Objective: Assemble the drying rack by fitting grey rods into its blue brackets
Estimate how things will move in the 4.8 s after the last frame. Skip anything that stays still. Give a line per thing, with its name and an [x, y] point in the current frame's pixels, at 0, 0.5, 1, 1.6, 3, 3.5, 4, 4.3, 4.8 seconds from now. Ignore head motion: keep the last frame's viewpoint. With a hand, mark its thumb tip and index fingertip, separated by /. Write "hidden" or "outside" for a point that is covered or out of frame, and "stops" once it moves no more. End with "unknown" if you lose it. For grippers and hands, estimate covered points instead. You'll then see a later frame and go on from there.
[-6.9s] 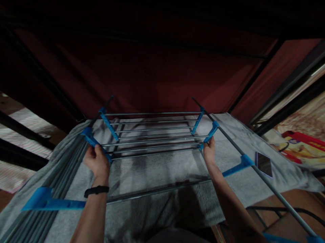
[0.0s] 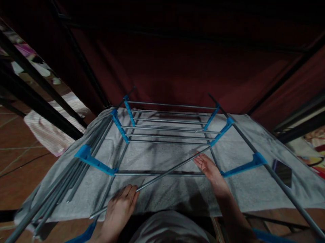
grey metal rod: [157, 178] [162, 160] [169, 157] [169, 157] [160, 153] [160, 144] [160, 133] [161, 131] [161, 127]
left hand: [136, 191]/[137, 190] [144, 167]/[150, 163] [150, 161]/[155, 160] [157, 159]/[161, 157] [161, 156]/[170, 150] [172, 143]/[174, 138] [175, 132]/[178, 128] [175, 132]/[178, 128] [175, 129]/[180, 125]
right hand: [200, 156]/[201, 156] [201, 154]/[204, 156] [200, 156]/[202, 156] [197, 156]/[197, 157] [203, 146]/[203, 148] [211, 132]/[211, 133] [219, 130]/[221, 129] [224, 132]/[228, 128] [223, 131]/[226, 124]

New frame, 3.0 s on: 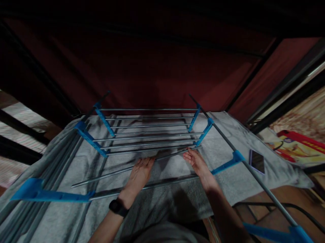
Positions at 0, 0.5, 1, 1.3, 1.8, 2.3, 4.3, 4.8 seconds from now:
grey metal rod: [145, 165] [142, 156] [141, 143] [142, 141] [142, 136] [143, 128] [156, 130] [156, 130]
left hand: [146, 167]/[155, 159] [156, 152]/[158, 147] [158, 140]/[161, 135] [158, 139]/[161, 134] [158, 137]/[163, 131] [158, 131]/[163, 127] [155, 132]/[160, 130] [154, 134]/[160, 130]
right hand: [189, 150]/[189, 151] [194, 135]/[194, 136] [202, 132]/[204, 131] [207, 133]/[210, 128] [205, 132]/[208, 124] [205, 132]/[208, 125] unknown

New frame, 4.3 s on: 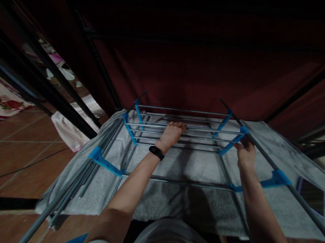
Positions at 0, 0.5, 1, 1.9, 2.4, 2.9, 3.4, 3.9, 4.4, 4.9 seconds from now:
left hand: [181, 130]/[185, 129] [180, 132]/[185, 130] [178, 132]/[182, 130] [165, 133]/[169, 128] [138, 141]/[134, 133] [131, 130]/[123, 124] [131, 127]/[128, 119] [129, 125]/[128, 119] unknown

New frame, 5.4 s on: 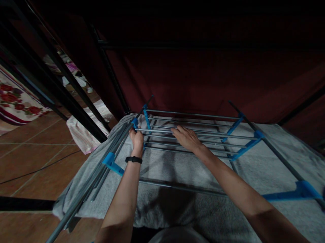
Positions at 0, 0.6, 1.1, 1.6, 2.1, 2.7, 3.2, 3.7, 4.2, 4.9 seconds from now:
grey metal rod: [192, 134] [189, 134] [185, 134] [183, 135] [183, 135] [180, 135] [185, 147] [178, 166] [180, 171] [182, 176]
left hand: [140, 127]/[139, 123] [140, 128]/[138, 125] [162, 139]/[164, 130] [166, 138]/[161, 137] [168, 136]/[160, 137] [164, 136]/[157, 136] [163, 147]/[159, 147] [163, 165]/[160, 162] [166, 170]/[165, 170] [165, 176]/[167, 174]
right hand: [175, 135]/[172, 133] [173, 136]/[172, 135] [174, 137]/[172, 135] [252, 149]/[254, 146] [251, 137]/[250, 134] [250, 137]/[249, 135] [241, 147]/[236, 146] [231, 176]/[227, 177] [220, 179]/[221, 181] [215, 183]/[212, 178]

